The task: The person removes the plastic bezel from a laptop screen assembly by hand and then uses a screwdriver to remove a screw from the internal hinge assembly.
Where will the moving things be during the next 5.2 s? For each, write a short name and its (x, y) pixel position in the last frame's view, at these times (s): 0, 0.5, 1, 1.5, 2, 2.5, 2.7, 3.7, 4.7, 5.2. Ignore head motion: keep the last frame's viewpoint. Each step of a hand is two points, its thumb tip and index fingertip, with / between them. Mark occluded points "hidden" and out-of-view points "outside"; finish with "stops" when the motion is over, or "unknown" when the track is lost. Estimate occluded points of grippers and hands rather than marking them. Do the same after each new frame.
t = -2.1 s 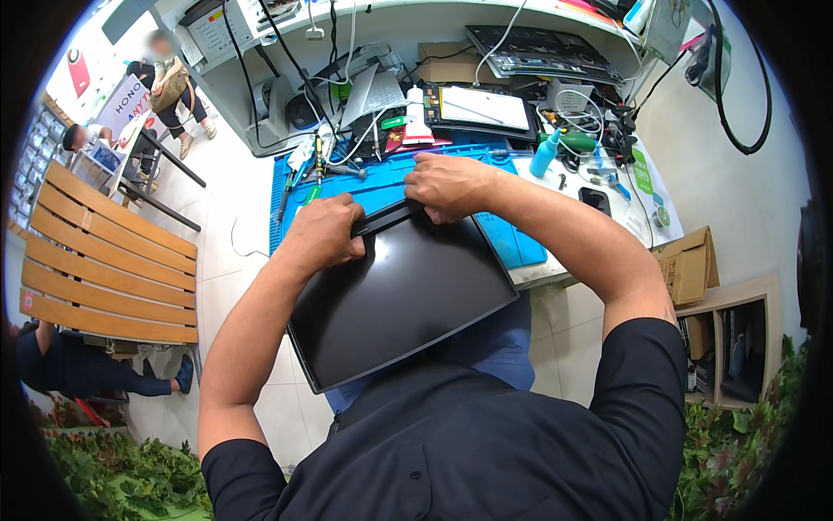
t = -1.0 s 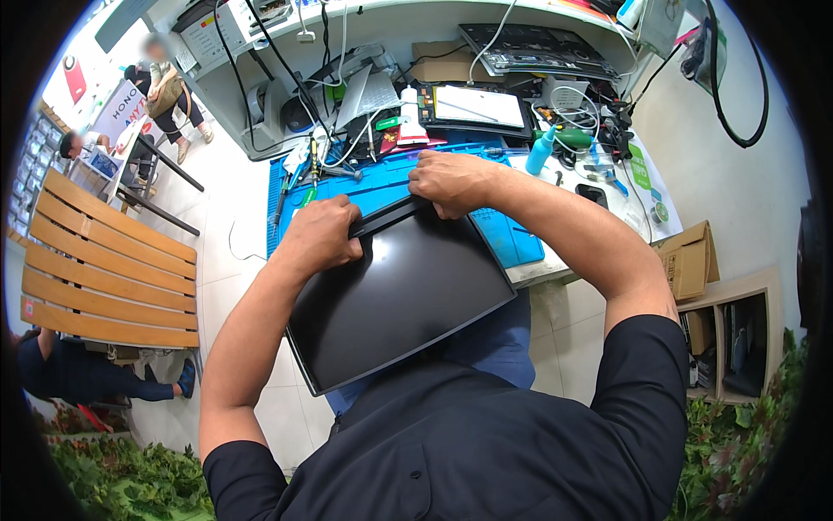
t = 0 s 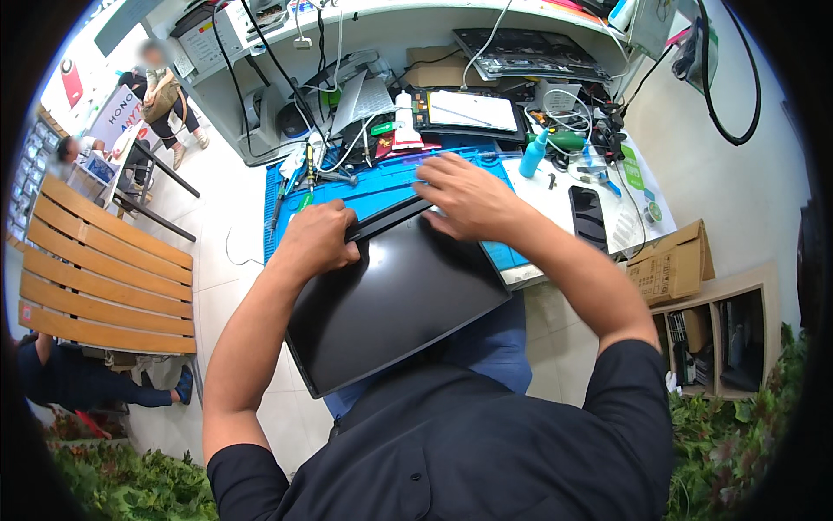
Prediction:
laptop screen assembly: (388, 297) (396, 291) (386, 286) (383, 280) (384, 282) (389, 292) stops
black plastic screen bezel: (388, 294) (396, 288) (383, 284) (380, 278) (381, 280) (388, 291) stops
left hand: (347, 246)/(346, 229) (359, 243)/(372, 214) (359, 228)/(379, 205) (359, 226)/(376, 206) (365, 225)/(379, 207) (365, 236)/(379, 209) (367, 238)/(377, 212) (364, 236)/(377, 205) (363, 238)/(375, 208) (362, 239)/(374, 211)
right hand: (428, 212)/(437, 193) (494, 320)/(496, 291) (479, 338)/(479, 275) (480, 309)/(501, 238) (492, 306)/(512, 239) (502, 319)/(505, 273) (512, 318)/(521, 283) (406, 264)/(423, 210) (408, 257)/(428, 206) (409, 257)/(436, 200)

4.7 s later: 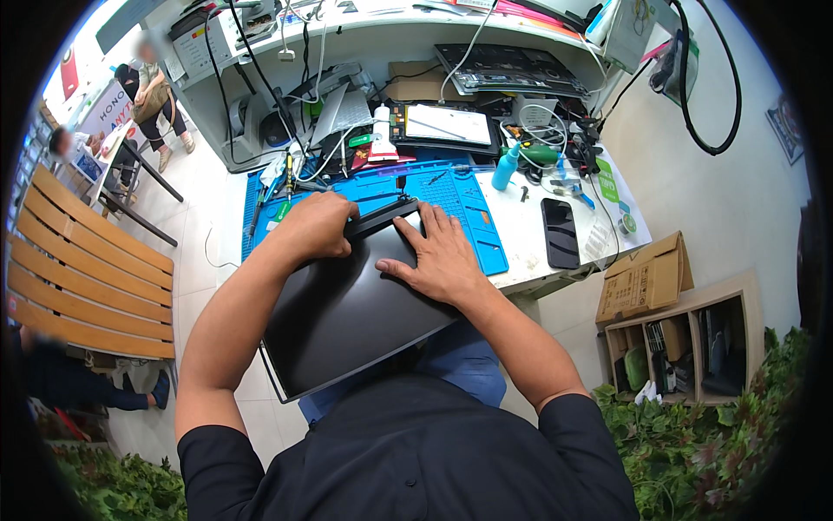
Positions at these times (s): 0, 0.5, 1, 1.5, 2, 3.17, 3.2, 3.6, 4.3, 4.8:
right hand: (380, 266)/(401, 217) (381, 266)/(409, 211) (389, 256)/(411, 213) (425, 218)/(435, 217) (428, 213)/(431, 212) (426, 211)/(429, 208) (426, 211)/(429, 207) (420, 212)/(419, 203) (424, 211)/(422, 206) (417, 215)/(421, 203)

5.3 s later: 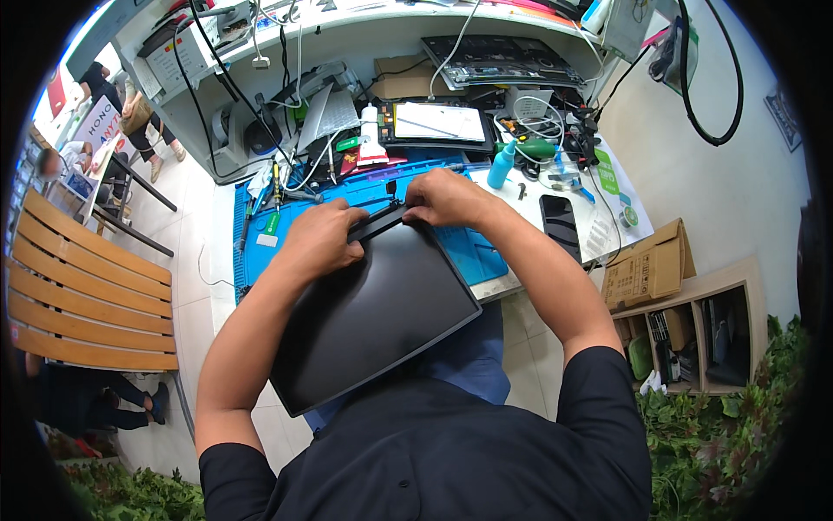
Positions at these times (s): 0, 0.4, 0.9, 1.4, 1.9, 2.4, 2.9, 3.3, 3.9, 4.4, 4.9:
black plastic screen bezel: (370, 306) (370, 307) (370, 311) (367, 308) (368, 306) (371, 304) (371, 305) (372, 300) (363, 287) (351, 282) (351, 283)
left hand: (350, 247)/(357, 219) (352, 248)/(357, 221) (351, 245)/(353, 224) (348, 241)/(347, 230) (350, 241)/(354, 223) (351, 242)/(354, 222) (351, 242)/(355, 217) (348, 237)/(354, 210) (335, 224)/(339, 196) (331, 213)/(330, 183) (339, 217)/(341, 189)
right hand: (408, 219)/(415, 208) (410, 220)/(417, 209) (412, 216)/(417, 209) (421, 204)/(411, 205) (416, 213)/(413, 201) (426, 204)/(420, 197) (504, 303)/(501, 300) (427, 360)/(414, 354) (422, 356)/(406, 355) stops

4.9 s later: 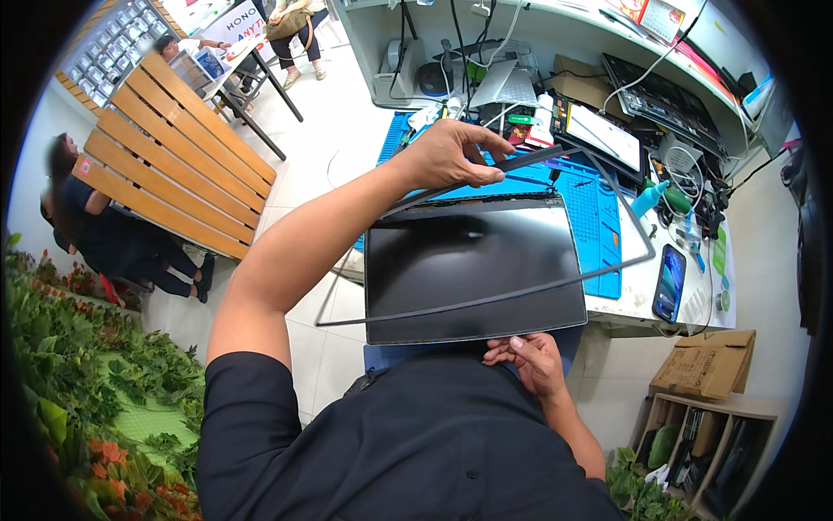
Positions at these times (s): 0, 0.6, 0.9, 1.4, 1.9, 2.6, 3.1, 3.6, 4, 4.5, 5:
black plastic screen bezel: (487, 244) (446, 213) (467, 191) (487, 224) (496, 235) (494, 233) (491, 237) (493, 236) (492, 240) (490, 241) (479, 227)
left hand: (503, 179)/(510, 155) (504, 166)/(510, 147) (500, 160)/(506, 141) (461, 147)/(467, 113) (489, 164)/(499, 134) (488, 160)/(495, 132) (472, 160)/(478, 129) (382, 227)/(368, 217) (377, 226)/(369, 214) (369, 224)/(362, 213) (345, 224)/(338, 216)
right hand: (516, 339)/(497, 335) (509, 331)/(487, 337) (511, 329)/(486, 336) (515, 326)/(487, 337) (512, 337)/(492, 339) (452, 249)/(446, 224) (400, 254)/(395, 219) (398, 258)/(395, 218) (391, 262)/(392, 219) stops

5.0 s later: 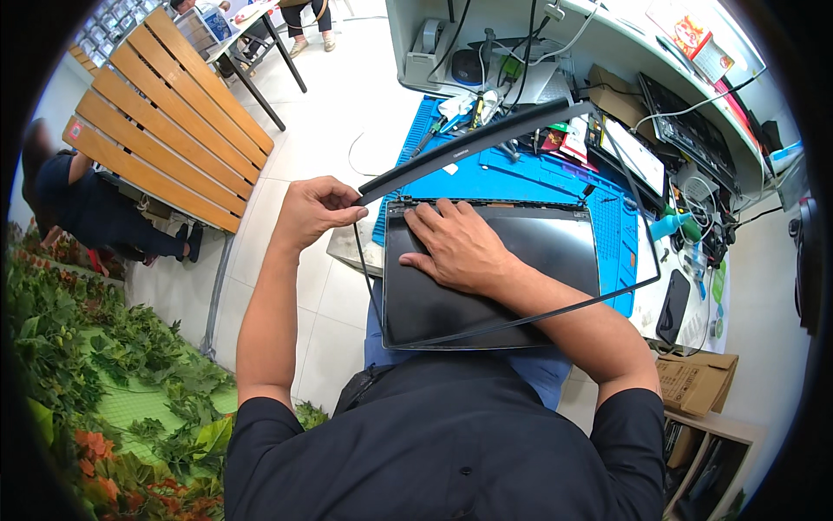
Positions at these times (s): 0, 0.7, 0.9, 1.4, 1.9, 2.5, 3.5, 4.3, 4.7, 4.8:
black plastic screen bezel: (506, 231) (342, 150) (263, 169) (300, 163) (398, 156) (573, 196) (723, 206) (707, 175) (707, 152) (706, 142)
left hand: (363, 212)/(355, 201) (340, 222)/(336, 216) (336, 234)/(334, 228) (352, 243)/(350, 235) (345, 226)/(338, 217) (392, 231)/(376, 222) (670, 149)/(664, 148) (661, 101)/(658, 95) (678, 101)/(648, 75) (680, 99)/(654, 74)
right hand: (406, 257)/(411, 210) (542, 281)/(544, 262) (571, 307)/(577, 311) (541, 330)/(550, 328) (539, 351)/(545, 338) (564, 333)/(563, 299) (748, 267)/(737, 254) (728, 212)/(719, 208) (719, 181)/(712, 172) (719, 191)/(712, 180)

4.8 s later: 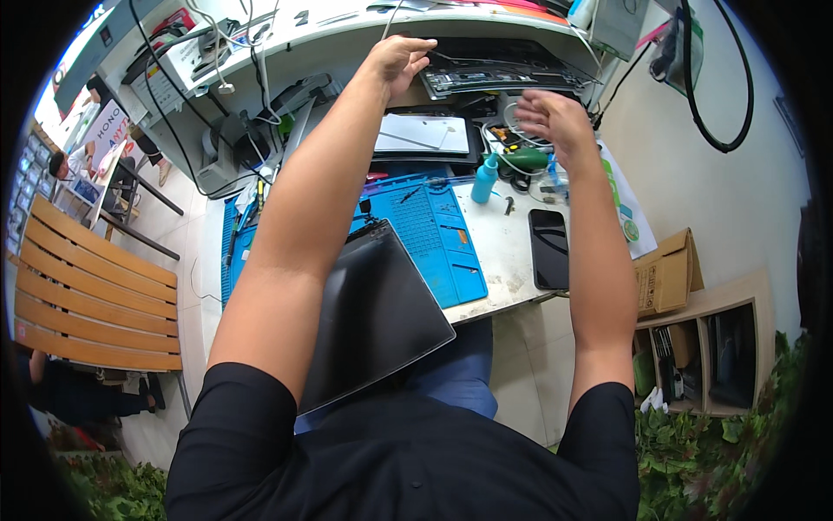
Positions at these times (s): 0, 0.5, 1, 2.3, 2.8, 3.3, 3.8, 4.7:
black plastic screen bezel: (497, 63) (461, 89) stops
left hand: (437, 44)/(414, 38) (419, 50)/(402, 53) (370, 209)/(362, 201) (374, 222)/(362, 219) (355, 237)/(355, 226) (354, 238)/(355, 230) (359, 233)/(358, 228) (336, 231)/(336, 223)
right hand: (534, 100)/(525, 95) (475, 364)/(466, 366) (435, 345)/(420, 363) unknown

